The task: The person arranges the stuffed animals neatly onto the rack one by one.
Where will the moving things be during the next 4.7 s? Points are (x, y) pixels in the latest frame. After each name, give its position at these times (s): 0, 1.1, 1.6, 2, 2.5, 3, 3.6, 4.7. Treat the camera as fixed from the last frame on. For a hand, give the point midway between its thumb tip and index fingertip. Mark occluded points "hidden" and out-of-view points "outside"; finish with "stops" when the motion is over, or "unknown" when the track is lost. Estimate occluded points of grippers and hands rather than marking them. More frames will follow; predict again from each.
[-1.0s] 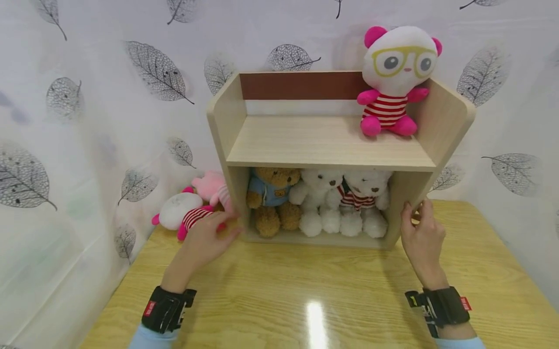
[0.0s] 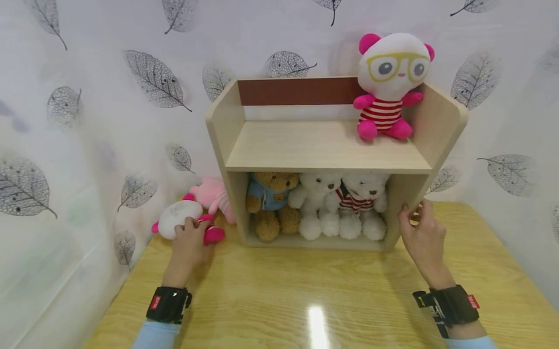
pink and white panda plush with yellow glasses: (185, 219) (217, 250) (273, 271) (287, 263) stops
left hand: (211, 232) (194, 240) (241, 254) (260, 250) (274, 261) (274, 262) (270, 259) (273, 264)

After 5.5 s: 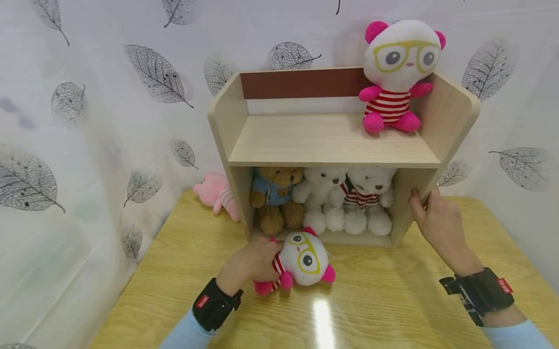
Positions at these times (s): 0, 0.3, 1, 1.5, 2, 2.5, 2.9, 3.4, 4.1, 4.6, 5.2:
pink and white panda plush with yellow glasses: (295, 260) (297, 260) (309, 263) (326, 252) (333, 226) (329, 185) (331, 158) (335, 102) (327, 59) (334, 49) (332, 75)
left hand: (277, 269) (278, 268) (292, 267) (308, 262) (310, 243) (308, 208) (314, 181) (319, 135) (313, 85) (318, 71) (320, 93)

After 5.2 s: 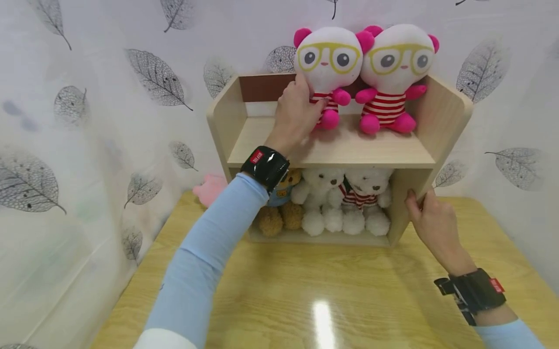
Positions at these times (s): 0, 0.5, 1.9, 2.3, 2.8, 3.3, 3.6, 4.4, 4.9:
left hand: (317, 95) (323, 103) (322, 108) (322, 109) (323, 110) (322, 113) (335, 126) (377, 207) (365, 238)

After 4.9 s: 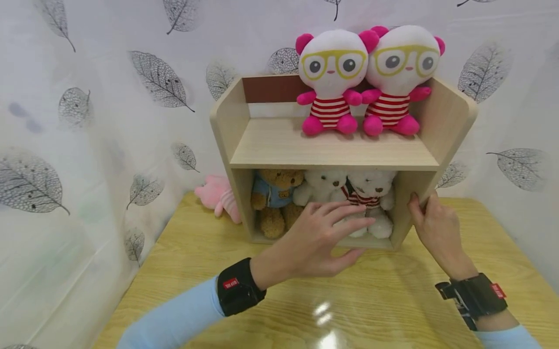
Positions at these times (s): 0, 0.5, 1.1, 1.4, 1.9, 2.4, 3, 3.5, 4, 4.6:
left hand: (368, 238) (337, 241) (307, 240) (295, 241) (273, 240) (255, 239) (242, 231) (238, 220) (229, 226) (233, 207)

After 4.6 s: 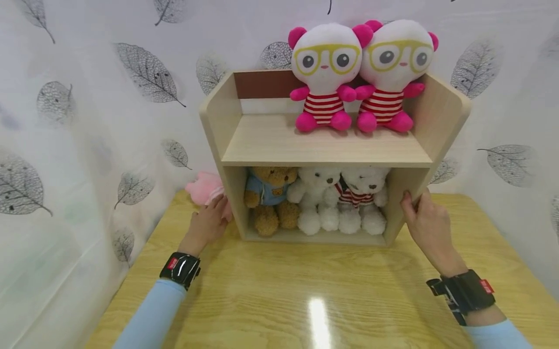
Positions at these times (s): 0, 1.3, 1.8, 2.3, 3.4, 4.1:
light pink hippo plush: (209, 192) (202, 214) (204, 232) (206, 232) (198, 231) (183, 213)
left hand: (226, 206) (190, 221) (174, 235) (189, 234) (193, 243) (180, 223)

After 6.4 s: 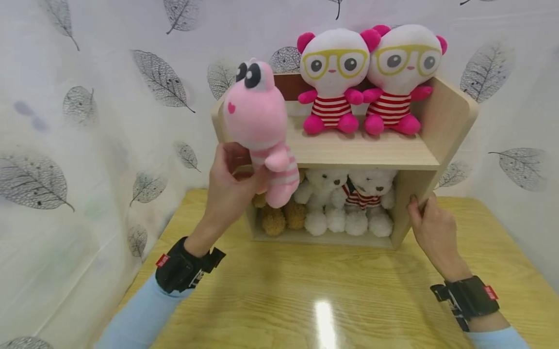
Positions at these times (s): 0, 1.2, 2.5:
light pink hippo plush: (263, 133) (272, 84) (269, 82)
left hand: (258, 159) (271, 107) (268, 106)

